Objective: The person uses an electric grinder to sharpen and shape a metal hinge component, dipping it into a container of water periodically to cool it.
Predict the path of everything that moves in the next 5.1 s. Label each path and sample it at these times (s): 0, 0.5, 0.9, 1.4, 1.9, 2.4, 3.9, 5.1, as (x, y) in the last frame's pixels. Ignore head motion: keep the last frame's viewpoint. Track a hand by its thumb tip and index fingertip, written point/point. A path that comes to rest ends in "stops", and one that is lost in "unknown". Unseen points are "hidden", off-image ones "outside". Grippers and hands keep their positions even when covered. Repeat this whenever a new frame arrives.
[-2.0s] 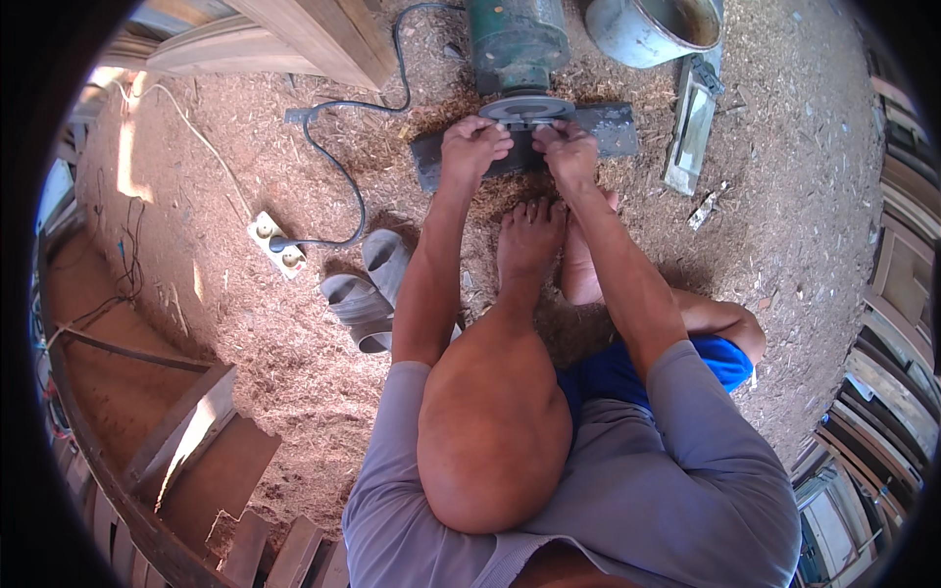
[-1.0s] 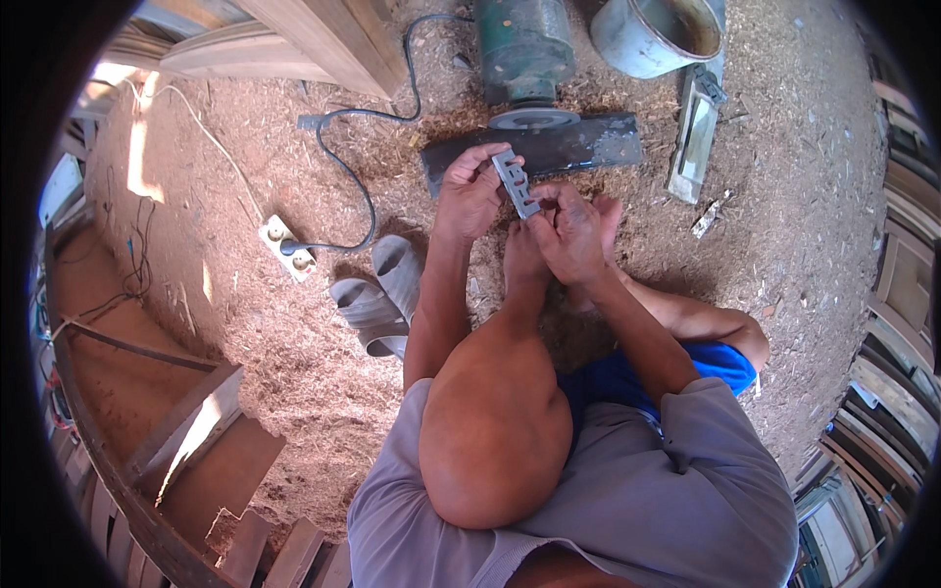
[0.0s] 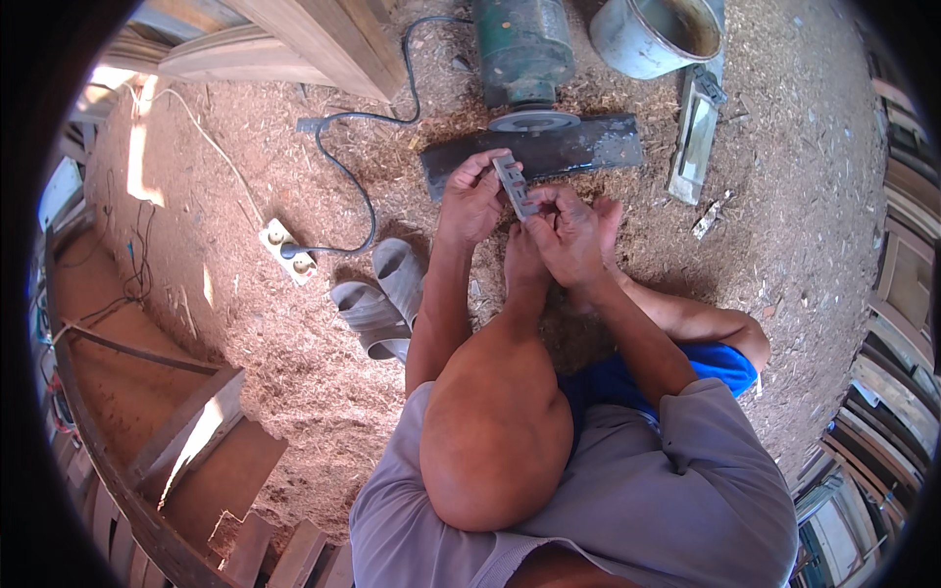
slotted metal hinge plate: (515, 187) (536, 159) (531, 167) (545, 189) (597, 189) (588, 204) (585, 226) (584, 215)
left hand: (496, 171)/(501, 152) (507, 164)/(506, 162) (505, 168)/(505, 165) (534, 177)/(540, 159) (584, 226)/(599, 163) (568, 253)/(588, 172) (564, 219)/(577, 193) (564, 201)/(572, 183)
right hand: (535, 217)/(534, 200) (555, 165)/(555, 161) (558, 177)/(555, 174) (554, 227)/(560, 209) (591, 231)/(607, 216) (584, 251)/(603, 236) (590, 269)/(601, 250) (599, 252)/(604, 239)

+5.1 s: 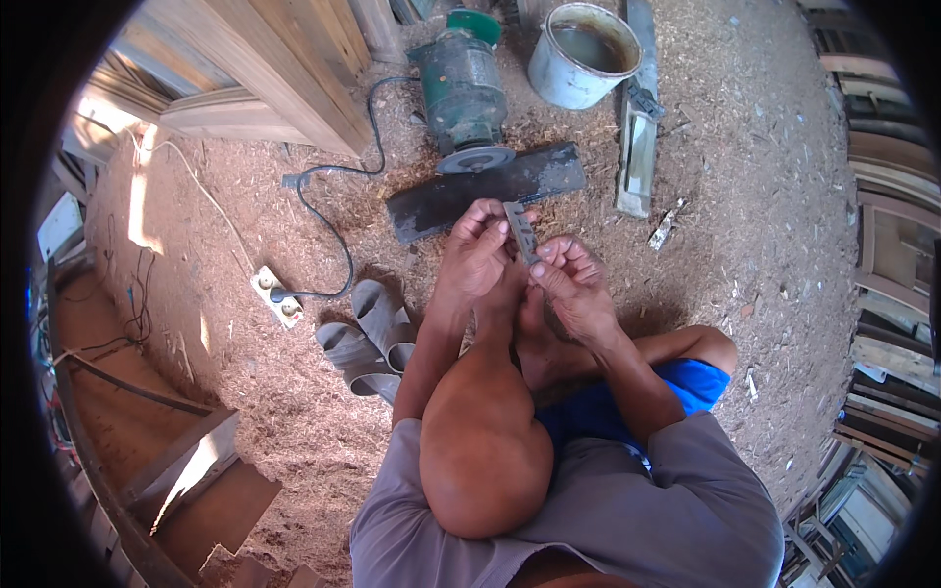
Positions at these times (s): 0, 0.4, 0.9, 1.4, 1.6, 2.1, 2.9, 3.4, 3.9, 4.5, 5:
slotted metal hinge plate: (522, 234) (510, 208) (488, 190) (483, 181) stops
left hand: (503, 224)/(508, 207) (484, 214)/(483, 210) (468, 196)/(467, 196) (465, 187)/(464, 189) (466, 185)/(465, 186) stops
right hand: (540, 264)/(543, 252) (536, 214)/(538, 212) (506, 193)/(511, 191) (501, 184)/(505, 183) stops

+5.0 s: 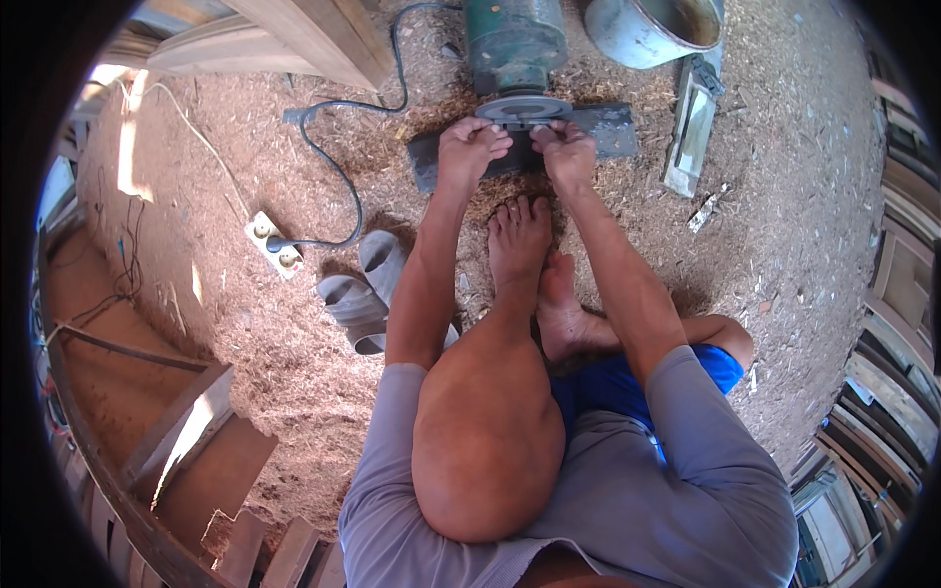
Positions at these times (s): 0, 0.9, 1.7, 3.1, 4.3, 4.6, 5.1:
slotted metal hinge plate: (520, 125) (518, 124) (518, 125) (499, 125) (496, 123) (501, 123) (515, 126)
left hand: (494, 126)/(496, 126) (492, 128)/(492, 127) (493, 125)/(494, 126) (471, 129)/(475, 129) (471, 129)/(473, 129) (474, 127)/(476, 127) (487, 126)/(489, 127)
right hand: (536, 130)/(541, 129) (534, 128)/(540, 126) (536, 129)/(542, 126) (515, 128)/(519, 128) (512, 130)/(519, 126) (518, 127)/(523, 126) (531, 128)/(538, 124)

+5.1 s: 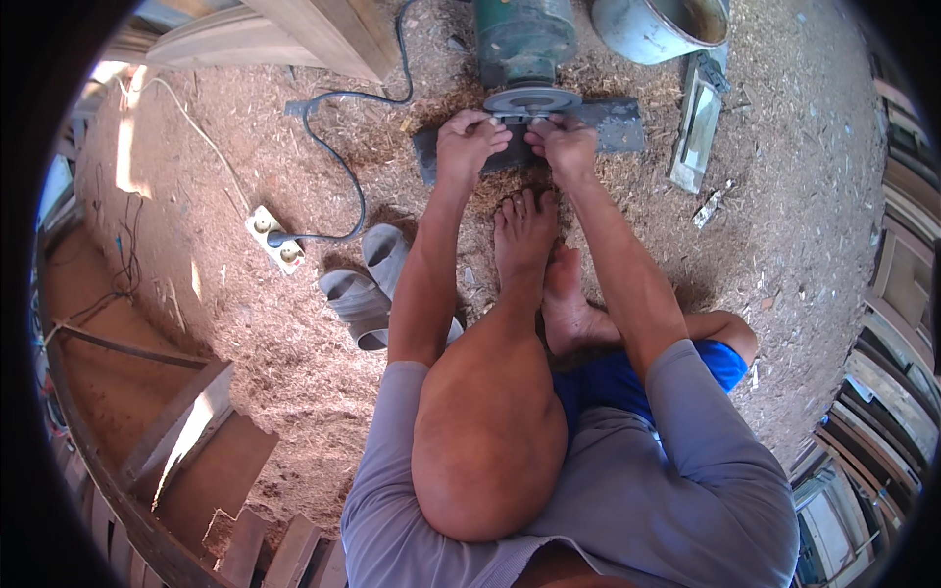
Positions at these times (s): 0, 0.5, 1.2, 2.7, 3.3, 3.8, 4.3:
slotted metal hinge plate: (520, 119) (497, 118) (569, 192) (599, 206) (593, 180) (547, 152) (530, 127)
left hand: (492, 119)/(494, 120) (469, 125)/(469, 125) (555, 172)/(561, 156) (588, 196)/(587, 191) (559, 181)/(558, 176) (519, 163)/(519, 157) (503, 132)/(503, 132)
right hand: (536, 121)/(543, 118) (514, 127)/(519, 124) (578, 245)/(586, 234) (608, 232)/(616, 230) (625, 195)/(626, 197) (573, 159)/(570, 155) (546, 136)/(554, 138)

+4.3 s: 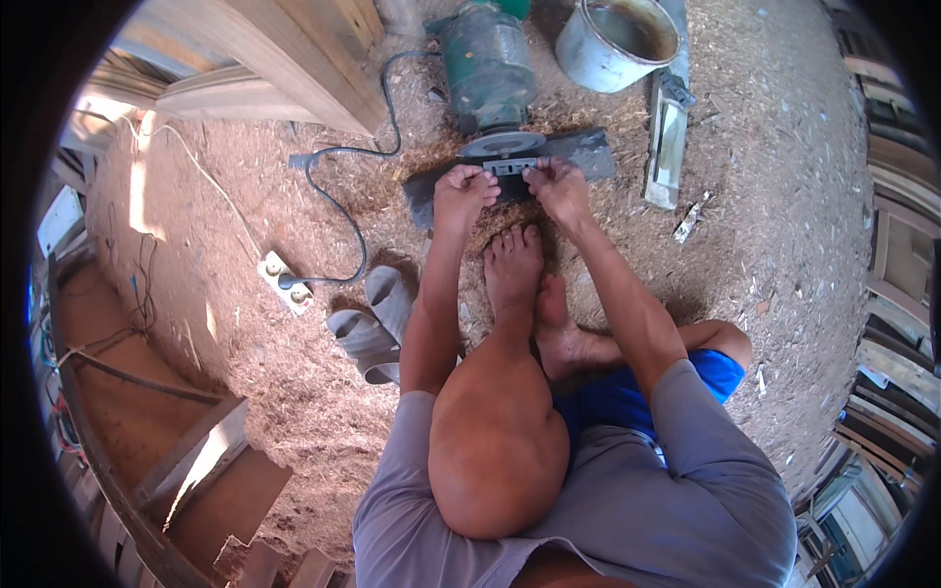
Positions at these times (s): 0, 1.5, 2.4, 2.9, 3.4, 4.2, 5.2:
slotted metal hinge plate: (510, 166) (515, 159) (493, 164) (492, 161) (486, 163) (507, 182) (645, 236)
left hand: (487, 173)/(487, 174) (493, 161)/(491, 160) (470, 173)/(472, 173) (469, 168)/(471, 168) (463, 170)/(466, 169) (487, 187)/(486, 182) (633, 223)/(631, 223)
right hand: (526, 173)/(533, 174) (528, 163)/(535, 161) (515, 161)/(517, 157) (515, 161)/(516, 158) (508, 160)/(510, 159) (531, 192)/(530, 188) (651, 271)/(661, 264)

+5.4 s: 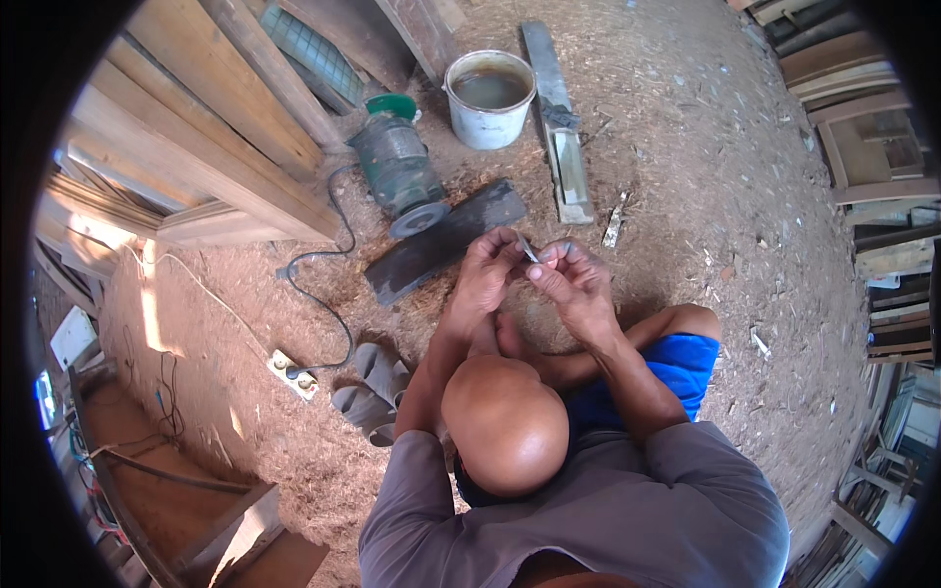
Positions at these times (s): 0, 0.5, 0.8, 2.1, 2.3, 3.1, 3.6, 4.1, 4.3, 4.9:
slotted metal hinge plate: (528, 250) (523, 250) (513, 250) (548, 222) (547, 208) (562, 197) (556, 197) (549, 207) (544, 219) (519, 231)
left hand: (521, 243)/(521, 245) (515, 246)/(516, 244) (503, 242)/(511, 231) (549, 252)/(555, 207) (555, 228)/(558, 206) (571, 211)/(568, 197) (565, 211)/(556, 198) (560, 223)/(557, 198) (518, 250)/(556, 202) (504, 249)/(545, 222)
right hand: (533, 272)/(542, 265) (527, 268)/(533, 262) (529, 265)/(531, 260) (558, 241)/(555, 238) (568, 218)/(560, 218) (590, 204)/(569, 200) (581, 203)/(560, 200) (577, 208)/(560, 204) (562, 233)/(548, 217) (536, 245)/(526, 245)

